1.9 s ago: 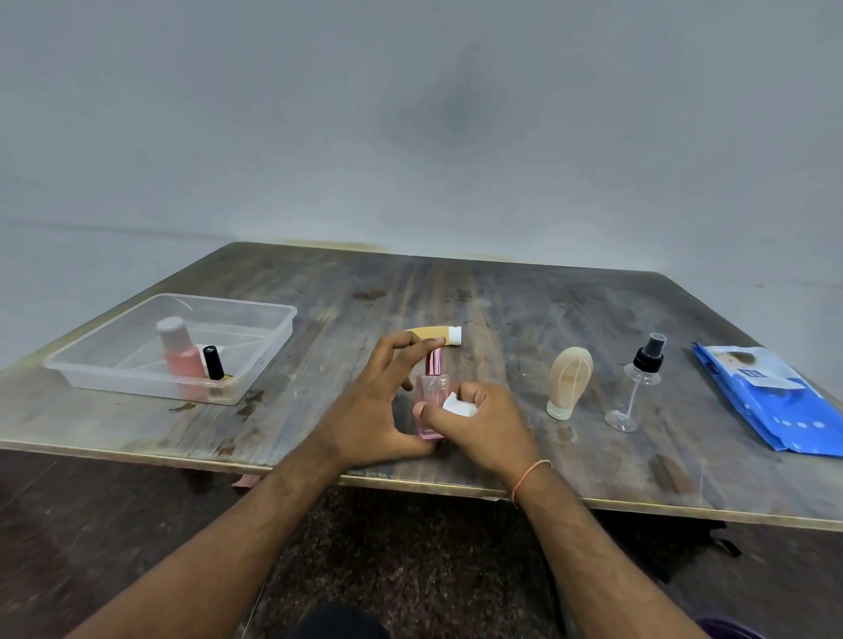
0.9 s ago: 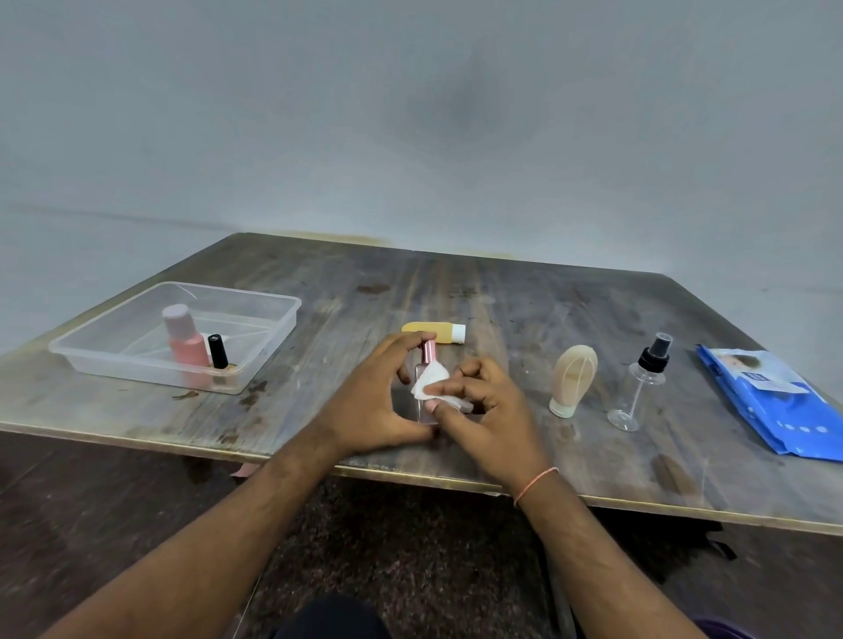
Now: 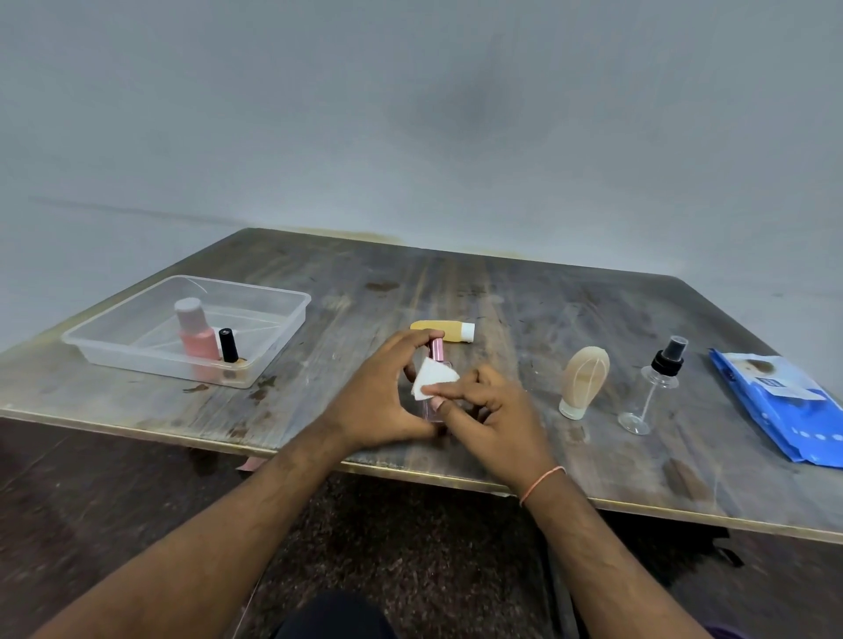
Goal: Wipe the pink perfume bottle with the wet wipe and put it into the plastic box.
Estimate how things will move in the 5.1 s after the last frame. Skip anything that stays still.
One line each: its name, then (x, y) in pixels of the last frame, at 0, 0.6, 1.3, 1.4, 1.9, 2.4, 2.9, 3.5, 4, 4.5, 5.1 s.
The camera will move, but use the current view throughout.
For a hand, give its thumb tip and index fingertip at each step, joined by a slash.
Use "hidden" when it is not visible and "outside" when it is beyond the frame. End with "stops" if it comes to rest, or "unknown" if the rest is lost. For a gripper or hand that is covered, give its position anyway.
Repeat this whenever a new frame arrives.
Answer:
pink perfume bottle: (436, 382) (428, 368) (438, 387) (437, 380) (441, 381) (444, 381) (436, 362) (430, 367) (436, 372) (446, 393) (456, 369)
white wet wipe: (433, 378) (439, 387) (446, 360) (433, 378) (460, 349) (466, 398) (431, 385) (445, 385) (444, 408) (454, 388) (478, 376)
left hand: (443, 422)/(441, 333) (444, 410)/(427, 319) (451, 425)/(440, 329) (448, 423)/(440, 330) (456, 424)/(444, 324) (444, 425)/(448, 333) (446, 413)/(436, 326) (449, 406)/(425, 321) (448, 413)/(434, 328) (459, 428)/(450, 336) (454, 398)/(457, 370)
right hand: (436, 401)/(425, 385) (451, 401)/(438, 397) (453, 386)/(442, 369) (442, 400)/(429, 387) (454, 377)/(459, 358) (430, 409)/(450, 379) (439, 401)/(439, 395) (459, 398)/(458, 397) (442, 391)/(460, 409) (454, 374)/(449, 373) (449, 371)/(455, 389)

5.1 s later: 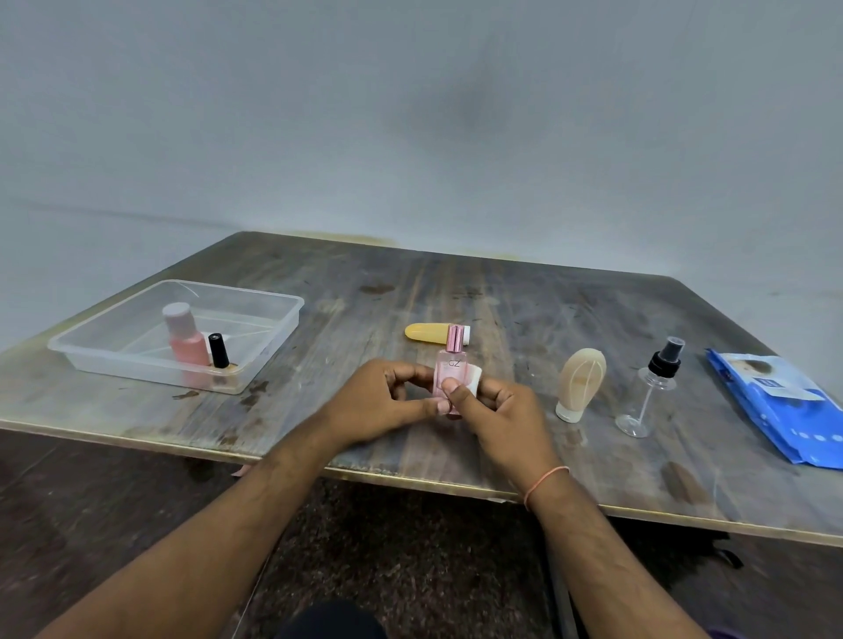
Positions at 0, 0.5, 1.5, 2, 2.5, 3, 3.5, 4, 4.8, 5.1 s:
pink perfume bottle: (450, 373) (441, 373) (451, 390) (452, 402) (455, 395) (449, 390) (446, 390) (435, 362) (403, 333) (294, 271)
white wet wipe: (473, 379) (466, 382) (467, 361) (457, 377) (482, 362) (472, 378) (461, 378) (451, 396) (440, 418) (440, 418)
left hand: (448, 403)/(451, 373) (446, 399)/(446, 381) (437, 406)/(448, 379) (445, 415)/(453, 388) (446, 415)/(454, 384) (446, 414)/(454, 384) (442, 407)/(453, 379) (429, 384)/(432, 359) (395, 355)/(402, 330) (285, 284)/(296, 261)
right hand: (443, 375)/(449, 393) (447, 378)/(448, 398) (482, 365)/(464, 355) (457, 378)/(464, 378) (487, 366)/(474, 362) (474, 373)/(468, 373) (466, 371)/(460, 366) (450, 395)/(443, 386) (413, 347)/(416, 329) (304, 283)/(311, 268)

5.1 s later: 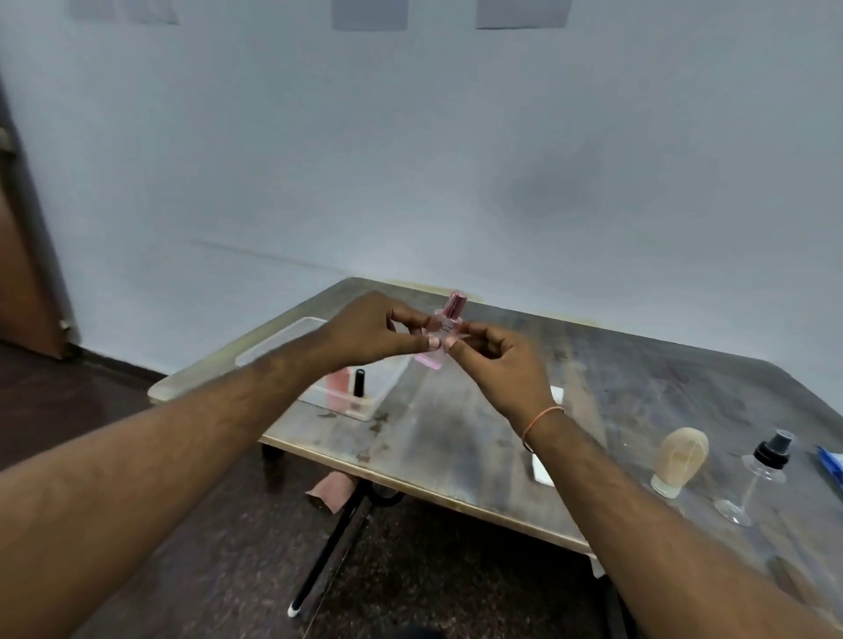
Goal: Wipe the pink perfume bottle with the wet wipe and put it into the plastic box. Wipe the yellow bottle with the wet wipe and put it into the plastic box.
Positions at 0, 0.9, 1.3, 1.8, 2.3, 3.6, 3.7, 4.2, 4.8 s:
pink perfume bottle: (441, 331) (312, 339) (312, 360) (308, 373) stops
white wet wipe: (541, 472) hidden hidden hidden hidden (560, 432) (563, 431) (572, 426) (583, 421)
yellow bottle with white cap: (555, 394) (555, 394) (555, 394) (555, 394) (555, 394) (555, 394) (555, 394) (555, 394) (537, 385)
left hand: (436, 341)/(444, 323) (309, 353)/(304, 351) (307, 370)/(303, 376) (293, 374)/(303, 376) (312, 317)/(334, 297) (509, 453)/(515, 426) (512, 445)/(511, 402) (567, 414)/(498, 359) (565, 400)/(501, 344)
right hand: (450, 341)/(453, 329) (309, 338)/(323, 340) (312, 359)/(338, 356) (298, 373)/(323, 365) (333, 321)/(350, 294) (568, 420)/(561, 430) (574, 419)/(565, 428) (579, 416)/(569, 418) (591, 413)/(584, 411)

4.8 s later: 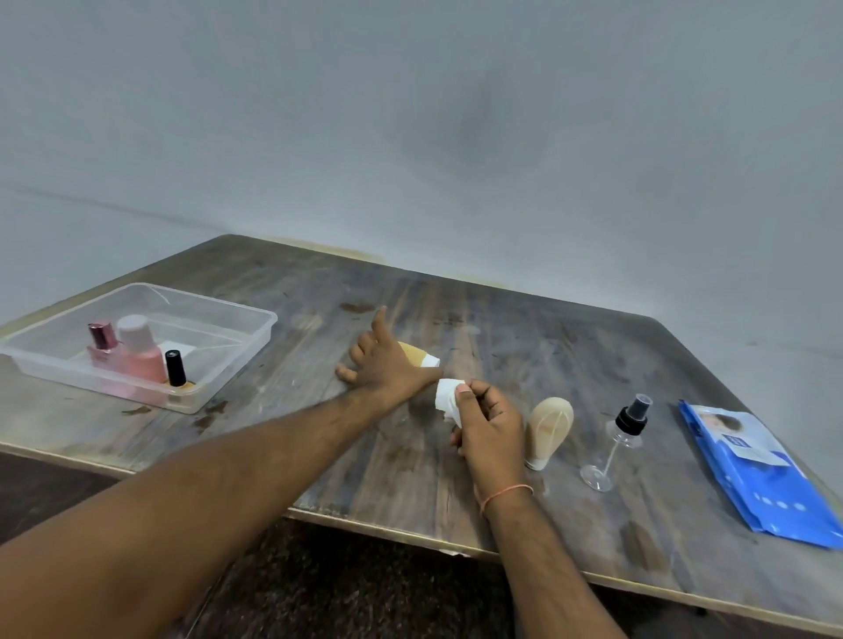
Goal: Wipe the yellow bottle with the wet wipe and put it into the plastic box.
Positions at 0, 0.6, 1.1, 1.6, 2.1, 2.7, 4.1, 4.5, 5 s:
white wet wipe: (449, 398) (454, 405) (440, 410) (442, 413) (442, 415) (455, 403) (400, 421) (415, 407) (417, 404)
yellow bottle with white cap: (415, 356) (391, 405) (404, 411) (407, 407) (408, 409) (416, 423) (412, 419) (413, 440) (404, 416)
left hand: (445, 371)/(379, 310) (405, 457)/(386, 333) (406, 471)/(405, 346) (410, 471)/(395, 343) (406, 465)/(409, 359) (408, 480)/(424, 371) (401, 477)/(420, 378) (402, 486)/(428, 386) (404, 469)/(412, 363)
right hand: (464, 387)/(456, 385) (441, 387)/(446, 383) (438, 398)/(425, 386) (439, 402)/(431, 388) (439, 404)/(430, 391) (451, 393)/(449, 400) (405, 428)/(399, 415) (423, 408)/(419, 397) (426, 412)/(419, 402)

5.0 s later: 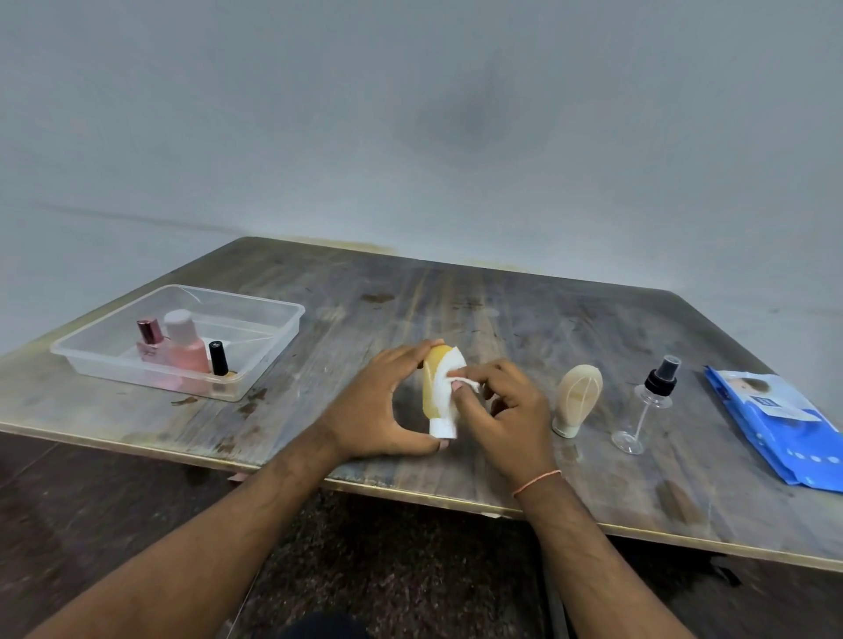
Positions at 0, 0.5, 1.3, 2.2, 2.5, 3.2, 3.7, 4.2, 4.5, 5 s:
white wet wipe: (449, 378) (443, 389) (481, 364) (455, 387) (455, 390) (482, 363) (450, 376) (445, 386) (444, 382) (423, 406)
yellow bottle with white cap: (437, 391) (427, 368) (448, 391) (434, 393) (440, 399) (439, 394) (439, 401) (438, 405) (442, 413) (439, 388)
left hand: (441, 441)/(441, 340) (438, 419)/(421, 324) (449, 449)/(448, 340) (456, 456)/(447, 345) (457, 467)/(450, 345) (452, 450)/(445, 349) (451, 453)/(447, 355) (450, 455)/(449, 358) (453, 465)/(454, 369) (448, 449)/(442, 351)
right hand: (458, 386)/(452, 376) (460, 387)/(458, 388) (487, 366)/(480, 363) (453, 383)/(451, 367) (454, 388)/(448, 367) (493, 359)/(483, 358) (456, 382)/(455, 374) (457, 383)/(455, 380) (455, 383)/(452, 375) (438, 402)/(432, 392)

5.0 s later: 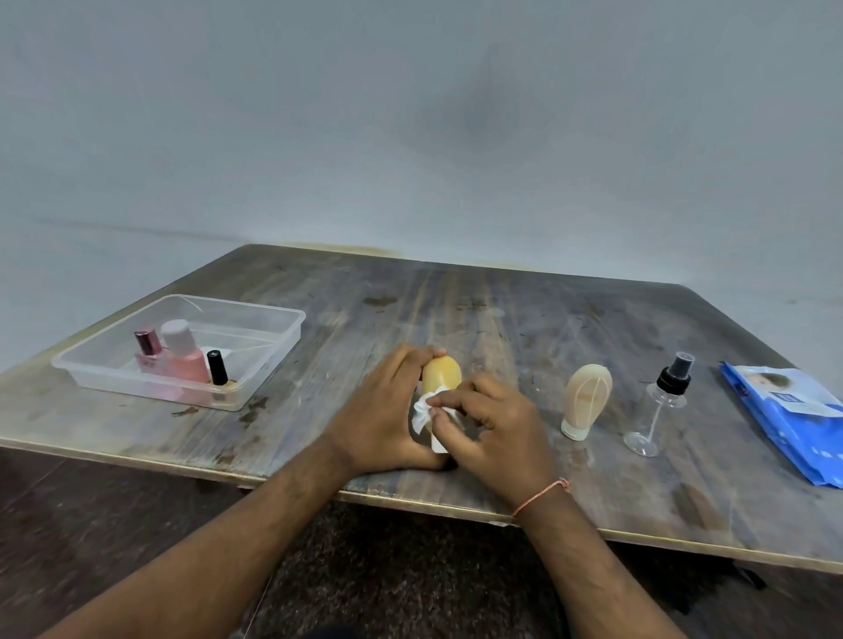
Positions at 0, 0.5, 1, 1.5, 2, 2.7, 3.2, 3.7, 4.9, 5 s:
white wet wipe: (425, 411) (439, 384) (436, 400) (449, 394) (452, 381) (471, 392) (461, 386) (450, 404) (471, 373) (466, 383)
yellow bottle with white cap: (441, 393) (446, 418) (442, 408) (435, 391) (448, 412) (441, 396) (446, 401) (438, 389) (454, 413) (450, 404)
left hand: (452, 455)/(443, 353) (460, 464)/(457, 366) (457, 459)/(444, 359) (457, 445)/(433, 347) (465, 467)/(450, 362) (463, 450)/(439, 346) (456, 456)/(444, 347) (455, 440)/(438, 339) (466, 471)/(464, 354) (466, 460)/(454, 345)
right hand: (440, 407)/(434, 397) (456, 381)/(453, 366) (451, 399)/(447, 394) (458, 400)/(456, 395) (467, 378)/(462, 368) (462, 390)/(450, 381) (471, 380)/(463, 369) (462, 406)/(451, 402) (477, 378)/(472, 373) (469, 387)/(468, 387)

